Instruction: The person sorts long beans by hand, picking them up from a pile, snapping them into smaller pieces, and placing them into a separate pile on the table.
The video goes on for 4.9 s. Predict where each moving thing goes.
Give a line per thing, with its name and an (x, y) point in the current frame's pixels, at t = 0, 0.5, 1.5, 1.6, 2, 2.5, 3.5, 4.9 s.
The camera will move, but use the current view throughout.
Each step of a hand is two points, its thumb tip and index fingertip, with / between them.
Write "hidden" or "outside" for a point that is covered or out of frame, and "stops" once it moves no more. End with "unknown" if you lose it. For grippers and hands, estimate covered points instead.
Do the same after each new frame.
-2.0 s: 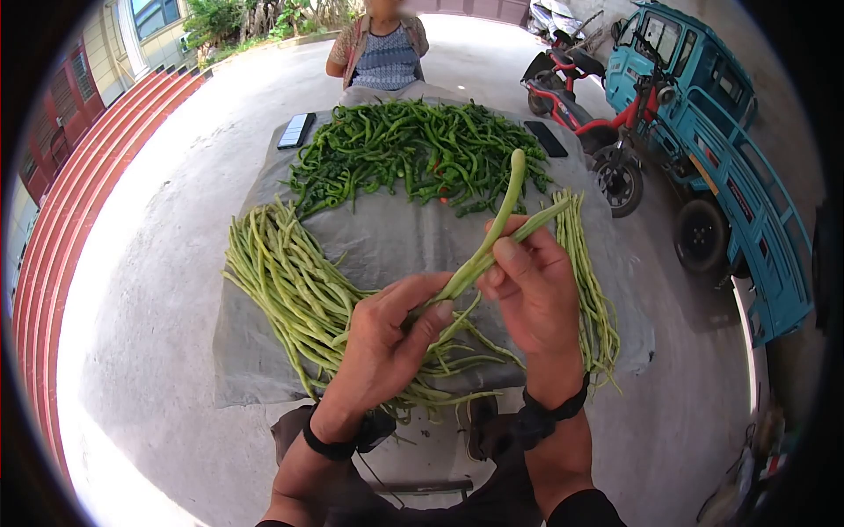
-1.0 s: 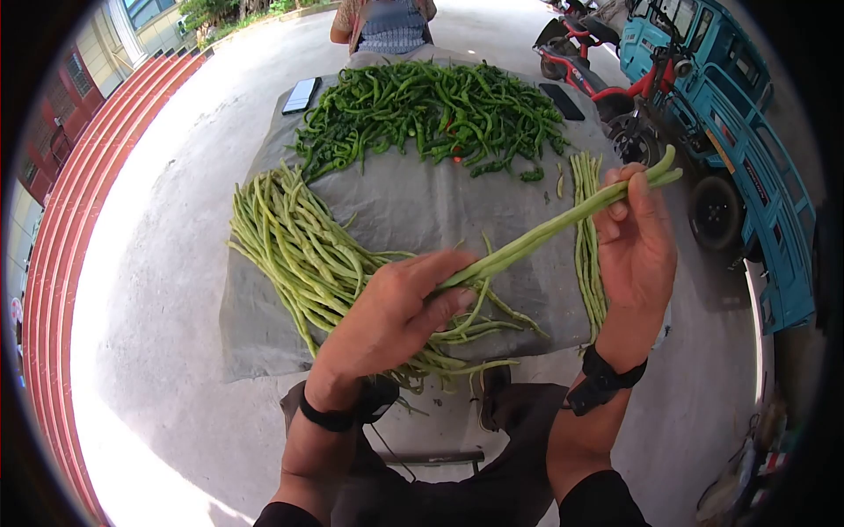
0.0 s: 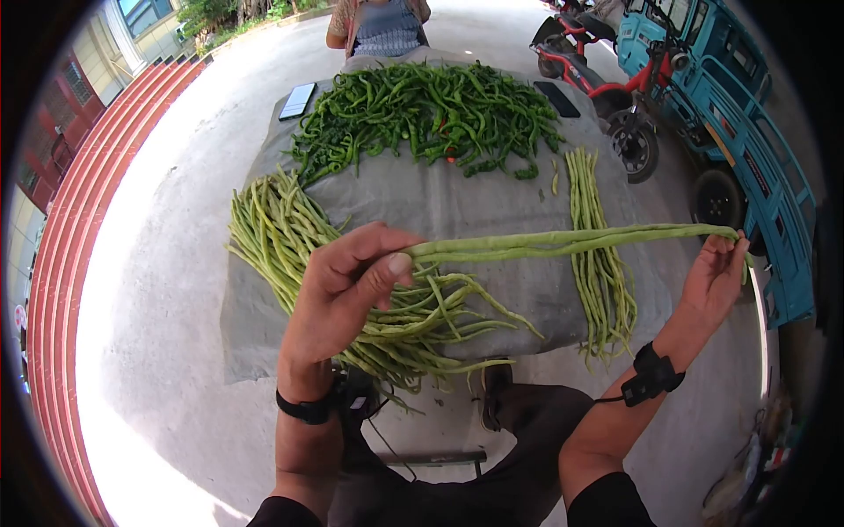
pair of long green beans: (547, 244) (610, 347) (516, 286) (506, 289) (498, 296) (452, 299) (399, 270) (711, 329)
left hand: (405, 260)/(420, 248) (447, 395)/(469, 376) (490, 334)/(489, 306) (488, 340)/(484, 313) (495, 353)/(489, 326) (460, 311)/(435, 289) (382, 232)/(378, 236) (416, 258)/(410, 248)
right hand: (744, 242)/(738, 231) (742, 236)/(736, 229) (501, 321)/(493, 306) (492, 321)/(485, 307) (482, 324)/(480, 308) (444, 324)/(431, 284) (407, 291)/(413, 262) (760, 228)/(758, 234)

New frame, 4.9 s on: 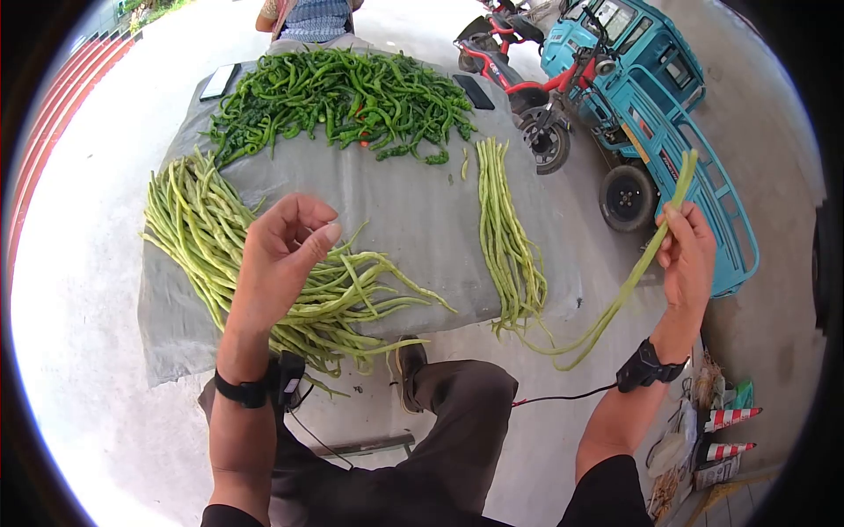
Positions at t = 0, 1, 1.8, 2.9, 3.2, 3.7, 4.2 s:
left hand: (336, 230)/(330, 222) (279, 209)/(278, 209) (202, 453)/(210, 448) (179, 298)/(186, 304) (192, 217)/(170, 230) (180, 216)/(170, 220) (169, 197)/(180, 193)
right hand: (670, 206)/(668, 211) (518, 159)/(531, 159) (457, 406)/(466, 396) (432, 386)/(444, 380) (430, 384)/(441, 379) (439, 378)/(444, 371) (451, 377)/(453, 375)

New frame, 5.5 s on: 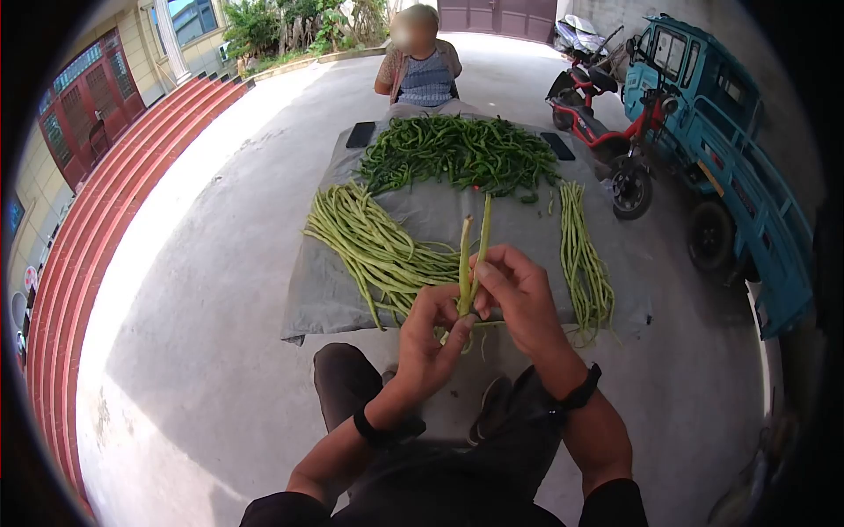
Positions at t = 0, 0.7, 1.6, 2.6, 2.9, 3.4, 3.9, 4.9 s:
pair of long green beans: (466, 300) (437, 314) (431, 347) (379, 306) (425, 316) (486, 355) (502, 382) (680, 347)
left hand: (469, 319)/(464, 296) (443, 328)/(435, 325) (432, 318)/(449, 292) (242, 259)/(262, 235) (307, 268)/(324, 255) (469, 335)/(473, 322) (508, 373)/(507, 350) (374, 339)/(373, 334)
right hand: (483, 265)/(473, 264) (447, 310)/(447, 302) (435, 330)/(416, 314) (515, 371)/(499, 348) (584, 381)/(572, 367) (571, 431)/(565, 417) (501, 383)/(497, 353) (747, 304)/(739, 292)

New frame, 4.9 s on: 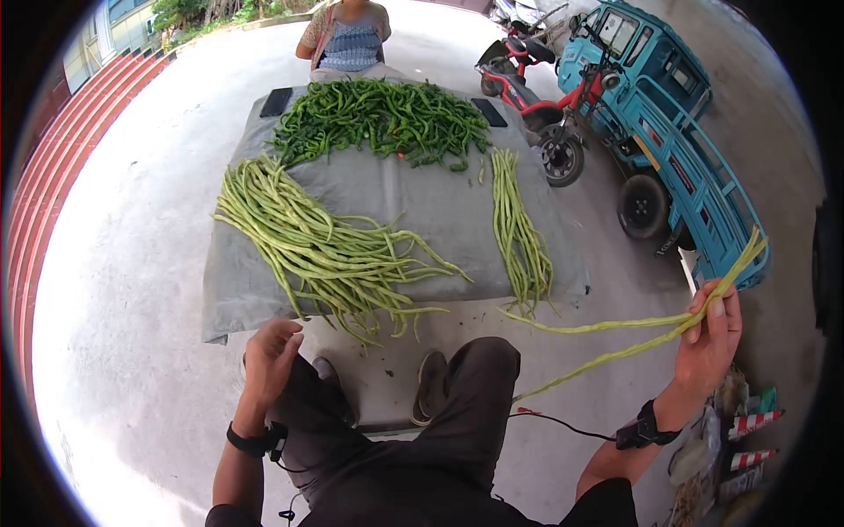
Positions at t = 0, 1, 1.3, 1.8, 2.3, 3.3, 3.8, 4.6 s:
pair of long green beans: (646, 336) (521, 207) (515, 211) hidden hidden hidden hidden hidden
left hand: (299, 339)/(297, 332) (295, 334)/(291, 328) (300, 330)/(296, 325) (304, 335)/(300, 332) (302, 335)/(299, 335) (272, 291)/(276, 295) (274, 183)/(254, 190) (264, 185)/(258, 193)
right hand: (718, 297)/(709, 284) (509, 162)/(514, 166) (505, 165)/(513, 166) (541, 135)/(543, 138) (468, 229)/(467, 220) (448, 350)/(452, 344) (458, 347)/(462, 343) unknown

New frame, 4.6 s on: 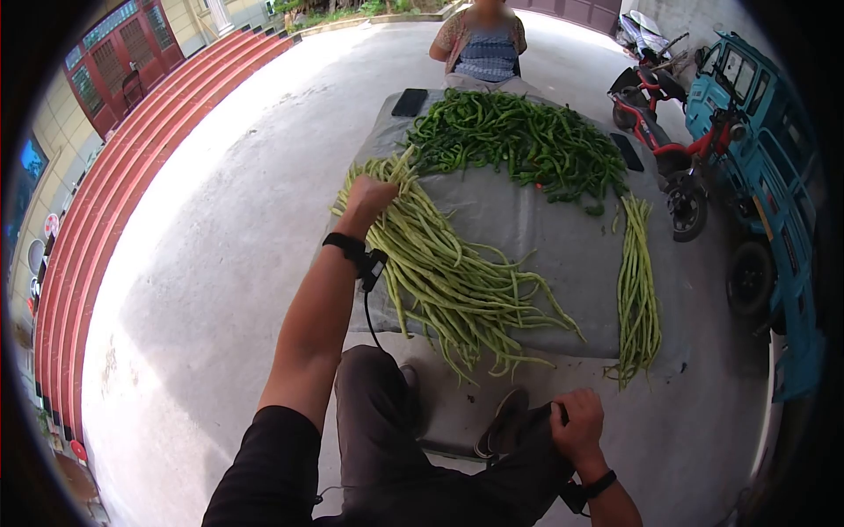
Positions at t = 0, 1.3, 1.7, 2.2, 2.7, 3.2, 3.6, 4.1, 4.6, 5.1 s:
pair of pale wrinkled long beans: (400, 198) (360, 260) (340, 467) (532, 416) (534, 424) (531, 425) (563, 424) (739, 332) (654, 253) (642, 263)
left hand: (392, 192)/(384, 198) (297, 237)/(293, 207) (373, 487)/(358, 438) (537, 439)/(536, 430) (520, 437)/(517, 434) (513, 445)/(507, 440) (517, 441)/(515, 412) (401, 370)/(398, 363) (404, 356)/(403, 353) (415, 350)/(414, 347)

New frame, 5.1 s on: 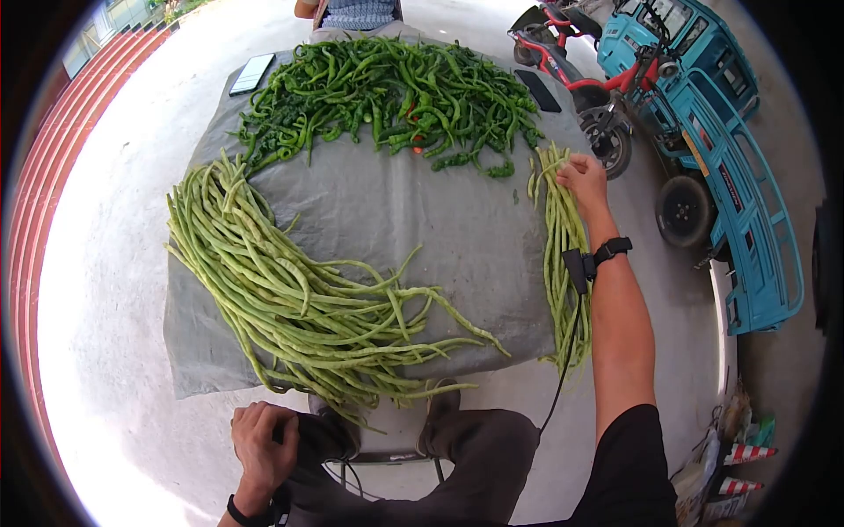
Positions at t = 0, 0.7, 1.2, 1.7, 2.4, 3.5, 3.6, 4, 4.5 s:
left hand: (291, 420)/(287, 421) (295, 430)/(292, 431) (293, 440)/(288, 441) (286, 450)/(282, 450) (269, 460)/(264, 458) (258, 452)/(255, 451) (260, 452)/(257, 450) (246, 431)/(248, 426) (206, 213)/(198, 220)
right hand: (563, 161)/(566, 157) (656, 174)/(650, 171) unknown

